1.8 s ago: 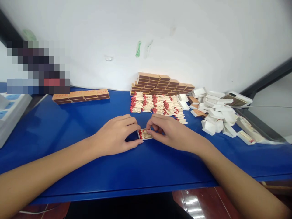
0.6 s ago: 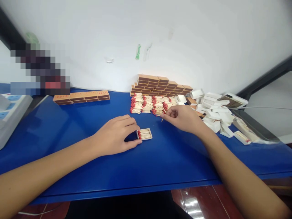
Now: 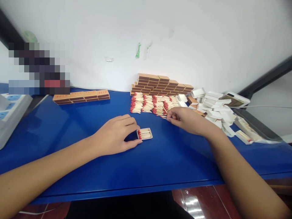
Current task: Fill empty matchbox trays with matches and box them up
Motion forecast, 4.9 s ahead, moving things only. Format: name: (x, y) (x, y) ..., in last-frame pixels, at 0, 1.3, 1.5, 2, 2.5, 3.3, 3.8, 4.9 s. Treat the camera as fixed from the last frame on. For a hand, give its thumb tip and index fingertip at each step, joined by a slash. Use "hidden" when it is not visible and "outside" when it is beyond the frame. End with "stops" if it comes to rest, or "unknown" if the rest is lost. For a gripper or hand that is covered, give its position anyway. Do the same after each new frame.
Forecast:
right hand: (170, 119)/(171, 122) (166, 116)/(168, 119) (165, 116)/(167, 118) (164, 116)/(166, 119) (165, 117)/(168, 119) (166, 116)/(168, 120) (167, 118)/(170, 121) (149, 132)/(149, 134)

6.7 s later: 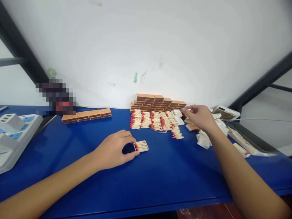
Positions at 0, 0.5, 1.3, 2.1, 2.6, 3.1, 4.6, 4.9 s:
white matchbox tray full of matches: (141, 147) (137, 141) (132, 131) (131, 132) hidden hidden hidden hidden
orange matchbox sleeve: (159, 97) (159, 97) (140, 126) (136, 128) (132, 133) (89, 103) (106, 111) (106, 111)
left hand: (137, 151)/(137, 144) (133, 146)/(133, 141) (128, 138)/(128, 132) (131, 138)/(128, 129) (132, 141)/(131, 132) (92, 103)/(84, 102) (113, 116)/(111, 106) (125, 130)/(126, 125)
right hand: (183, 109)/(183, 111) (163, 94)/(168, 98) (142, 121)/(150, 130) (140, 125)/(136, 121) (137, 131)/(130, 132) (142, 127)/(142, 130) (145, 127)/(147, 130) (172, 112)/(173, 116)

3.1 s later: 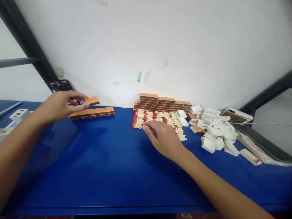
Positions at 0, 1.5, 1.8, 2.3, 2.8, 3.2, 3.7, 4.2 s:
orange matchbox sleeve: (92, 101) (110, 109) stops
white matchbox tray: (209, 145) (209, 145) (209, 145) (209, 145) (201, 136) (138, 143) (137, 146) (135, 146)
left hand: (95, 101)/(88, 100) (116, 114)/(114, 105) (126, 129)/(127, 124) (128, 142)/(131, 140) (128, 145)/(132, 144) (135, 155)/(138, 141) (136, 156)/(135, 150) (133, 152)/(133, 148)
right hand: (143, 127)/(143, 129) (147, 127)/(148, 130) (176, 113)/(176, 116) (194, 129)/(207, 134) (193, 140)/(202, 146) (144, 146)/(145, 148) (181, 140)/(184, 142) (167, 137)/(170, 141)

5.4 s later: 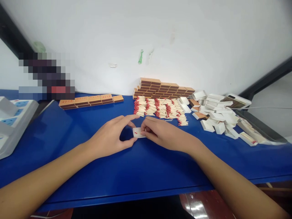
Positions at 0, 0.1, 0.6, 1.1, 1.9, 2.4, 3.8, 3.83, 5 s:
red-tipped matchstick: (139, 133) (139, 134) (151, 121) (168, 118) (157, 122) (141, 136) hidden hidden hidden
right hand: (143, 132)/(145, 135) (144, 134)/(145, 136) (154, 121)/(154, 123) (168, 118)/(172, 122) (157, 122)/(161, 125) (146, 132)/(148, 135) (158, 128)/(159, 131) (154, 129)/(155, 132) (153, 126)/(154, 128)

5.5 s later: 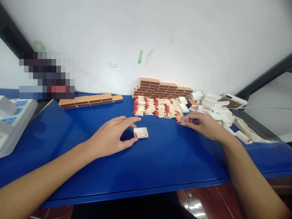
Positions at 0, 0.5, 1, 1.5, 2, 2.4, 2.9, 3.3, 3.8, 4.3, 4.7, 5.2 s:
red-tipped matchstick: (181, 123) (181, 123) (159, 126) (139, 134) hidden hidden hidden hidden hidden hidden hidden hidden
red-tipped matchstick: hidden hidden hidden hidden hidden hidden hidden (179, 121) (179, 122) (148, 130) (142, 135) hidden
right hand: (181, 123)/(181, 125) (181, 122)/(182, 124) (161, 125)/(162, 127) (142, 132)/(141, 134) (181, 120)/(182, 121) (180, 122)/(184, 124) (178, 121)/(180, 123) (178, 121)/(179, 123) (177, 121)/(179, 123) (151, 129)/(151, 131) (144, 136)/(143, 137) (182, 122)/(182, 121)

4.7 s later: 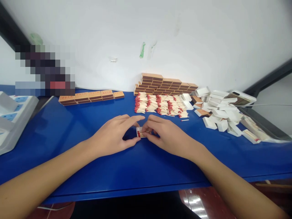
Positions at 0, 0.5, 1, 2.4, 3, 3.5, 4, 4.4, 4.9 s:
red-tipped matchstick: (185, 120) (185, 120) (185, 120) (184, 119) (146, 128) hidden hidden hidden hidden
right hand: (146, 133)/(144, 135) (186, 119)/(185, 118) (183, 119)/(183, 120) (184, 118)/(185, 121) (151, 125)/(152, 128) (182, 114)/(183, 116) (184, 118)/(185, 119) (187, 117)/(187, 120) (187, 119)/(188, 121)

